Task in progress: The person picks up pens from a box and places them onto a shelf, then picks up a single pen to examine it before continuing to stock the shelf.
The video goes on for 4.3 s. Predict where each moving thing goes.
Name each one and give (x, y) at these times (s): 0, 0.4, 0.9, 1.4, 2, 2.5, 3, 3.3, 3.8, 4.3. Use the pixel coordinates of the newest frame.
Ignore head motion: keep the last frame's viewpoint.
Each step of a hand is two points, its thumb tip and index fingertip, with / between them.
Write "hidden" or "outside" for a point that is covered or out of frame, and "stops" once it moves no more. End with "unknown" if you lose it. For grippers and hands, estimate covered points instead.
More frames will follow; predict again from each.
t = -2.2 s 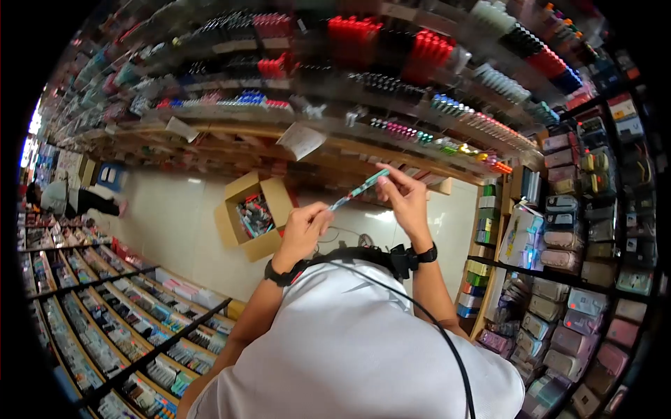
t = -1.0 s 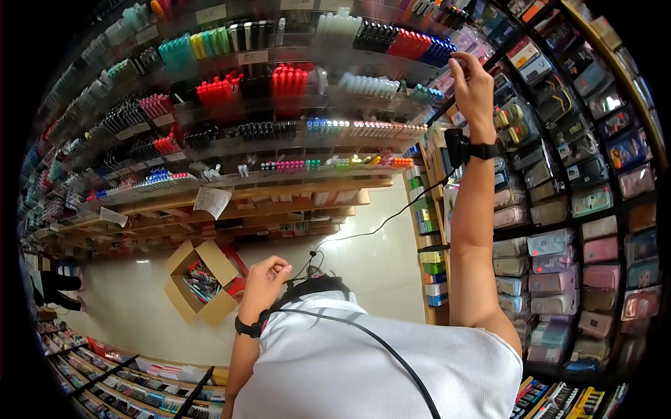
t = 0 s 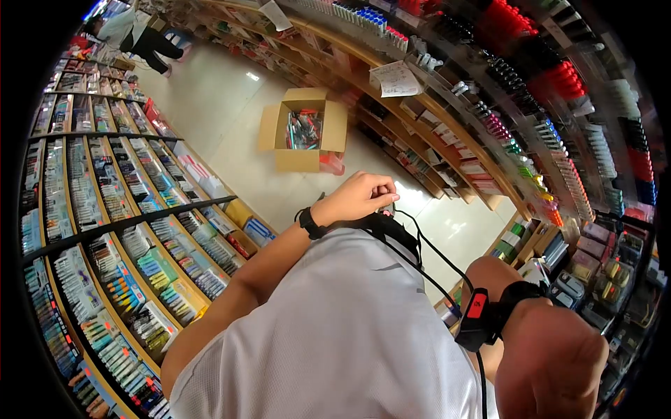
left hand: (396, 196)/(390, 195) (393, 194)/(387, 193) (386, 192)/(380, 191) (374, 194)/(369, 194) (335, 196)/(331, 196) (303, 196)/(300, 196) (301, 194)/(300, 195) (301, 194)/(299, 195) (299, 189)/(298, 190) (274, 161)/(302, 162)
right hand: outside outside outside outside outside outside outside outside outside (299, 237)/(312, 205)

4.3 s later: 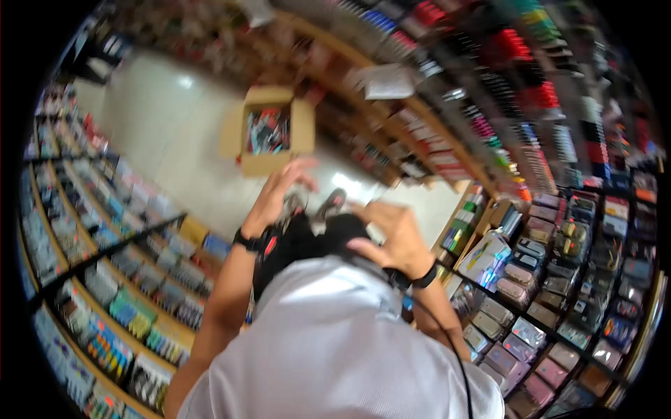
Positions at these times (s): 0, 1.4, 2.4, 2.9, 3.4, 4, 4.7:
left hand: (295, 165)/(317, 165) (501, 223)/(496, 225) (521, 187)/(529, 184) (514, 171)/(517, 169) unknown
right hand: (354, 244)/(357, 209) (482, 275)/(485, 263) (455, 302)/(458, 295) (449, 301)/(448, 293) unknown

